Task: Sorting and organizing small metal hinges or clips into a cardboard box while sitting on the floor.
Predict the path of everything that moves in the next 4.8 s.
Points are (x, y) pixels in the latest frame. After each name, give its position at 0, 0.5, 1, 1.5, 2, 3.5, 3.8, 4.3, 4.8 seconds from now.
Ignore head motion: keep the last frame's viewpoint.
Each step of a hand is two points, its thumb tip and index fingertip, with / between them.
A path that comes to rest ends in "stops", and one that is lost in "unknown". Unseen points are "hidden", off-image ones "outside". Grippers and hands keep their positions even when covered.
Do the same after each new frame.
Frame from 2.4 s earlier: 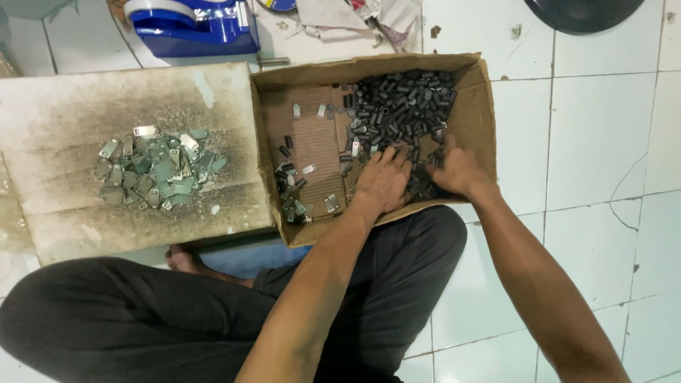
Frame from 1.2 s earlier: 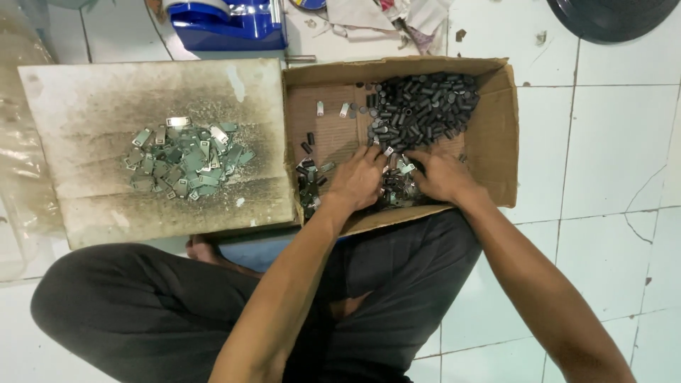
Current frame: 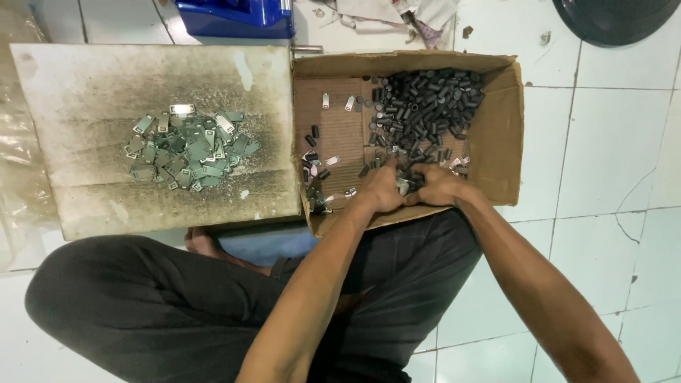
handful of small metal plates: (404, 183) (397, 165) (396, 178) (392, 176) (398, 174) (412, 156) (383, 168) (203, 157) hidden
left hand: (404, 202)/(395, 166) (387, 181)/(390, 164) (357, 174)/(358, 145) (374, 180)/(375, 175) (382, 181)/(396, 170) (395, 157)/(400, 139) (375, 161)/(379, 143) (146, 152)/(138, 128) (156, 134)/(138, 102)
right hand: (407, 201)/(413, 176) (406, 177)/(401, 166) (424, 172)/(431, 150) (399, 188)/(392, 164) (409, 195)/(410, 174) (412, 152)/(415, 153) (385, 154)/(387, 148) (247, 168)/(225, 128) (198, 186)/(185, 96)

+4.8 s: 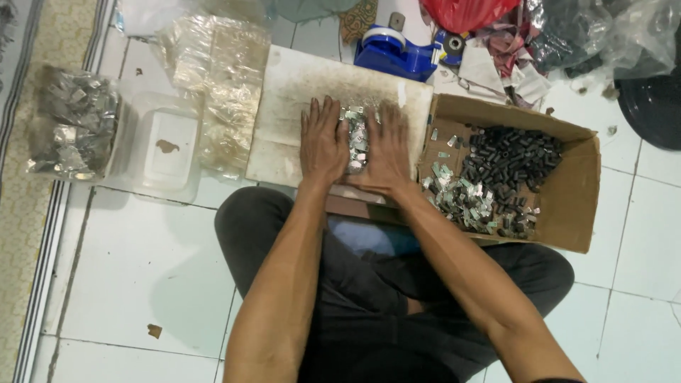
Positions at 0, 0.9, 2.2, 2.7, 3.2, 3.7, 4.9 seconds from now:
pile of small metal plates: (356, 138) (346, 121) (367, 132) stops
small clear plastic bag: hidden hidden (226, 114) (237, 91) (230, 55) (296, 120) (356, 126)
left hand: (346, 122)/(339, 102) (350, 109)/(339, 95) (265, 112)/(263, 105) (239, 139)/(240, 141) (235, 92)/(219, 89) (293, 133)/(286, 135) (291, 111)/(289, 94)
right hand: (338, 172)/(367, 105) (344, 131)/(342, 126) (337, 109)/(333, 104) (261, 145)/(249, 133) (240, 88)/(239, 82) (322, 119)/(319, 112) (381, 128)/(383, 107)

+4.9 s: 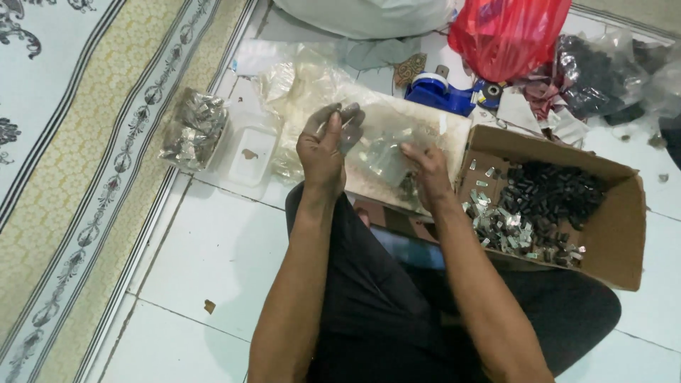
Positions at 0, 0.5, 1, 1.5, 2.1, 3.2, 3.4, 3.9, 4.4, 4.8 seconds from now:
pile of small metal plates: (396, 154) (396, 154) (396, 154) (396, 154) (396, 154) (382, 155) (383, 158) (393, 161) (410, 155) (419, 150)
small clear plastic bag: (383, 138) (373, 157) (362, 157) (358, 152) (355, 153) (332, 142) (331, 144) stops
left hand: (337, 117)/(337, 107) (397, 178)/(354, 141) (350, 173)/(340, 146) (359, 166)/(348, 153) (336, 161)/(342, 166) (356, 157)/(358, 134) (362, 157)/(367, 134) (366, 154)/(374, 138) (369, 156)/(376, 138) (371, 159)/(378, 141)
right hand: (403, 145)/(406, 135) (381, 148)/(389, 154) (368, 156)/(367, 155) (365, 154)/(368, 149) (368, 159)/(371, 157) (373, 161)/(380, 134) (381, 148)/(386, 147) (391, 137)/(400, 149) (428, 116)/(425, 140) (433, 120)/(430, 139)

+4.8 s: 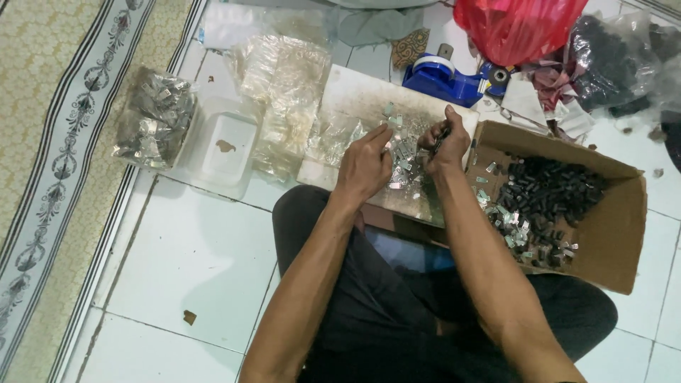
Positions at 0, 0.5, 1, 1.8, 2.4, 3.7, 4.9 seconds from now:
pile of small metal plates: (434, 140) (416, 138) (406, 137) (402, 137) (406, 138) (395, 146) (409, 137)
right hand: (452, 107)/(446, 127) (431, 108)/(428, 131) (423, 110)/(423, 128) (418, 108)/(418, 129) (441, 112)/(419, 123) (391, 147)/(398, 137) (438, 123)/(431, 126)

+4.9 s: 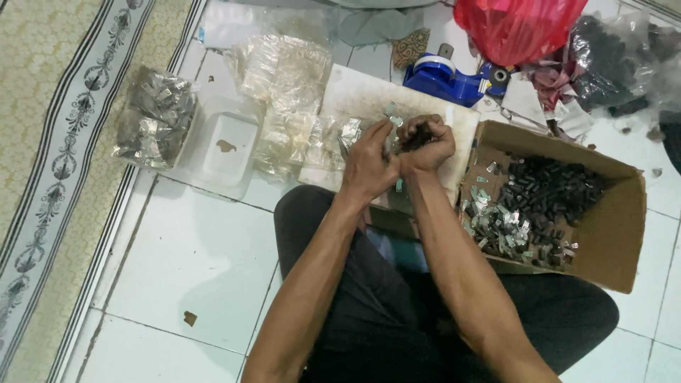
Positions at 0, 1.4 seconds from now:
pile of small metal plates: (410, 136) (400, 164)
small clear plastic bag: (336, 138) (383, 141)
left hand: (389, 156)/(391, 124) (349, 110)/(355, 107)
right hand: (438, 122)/(431, 125) (384, 100)/(384, 101)

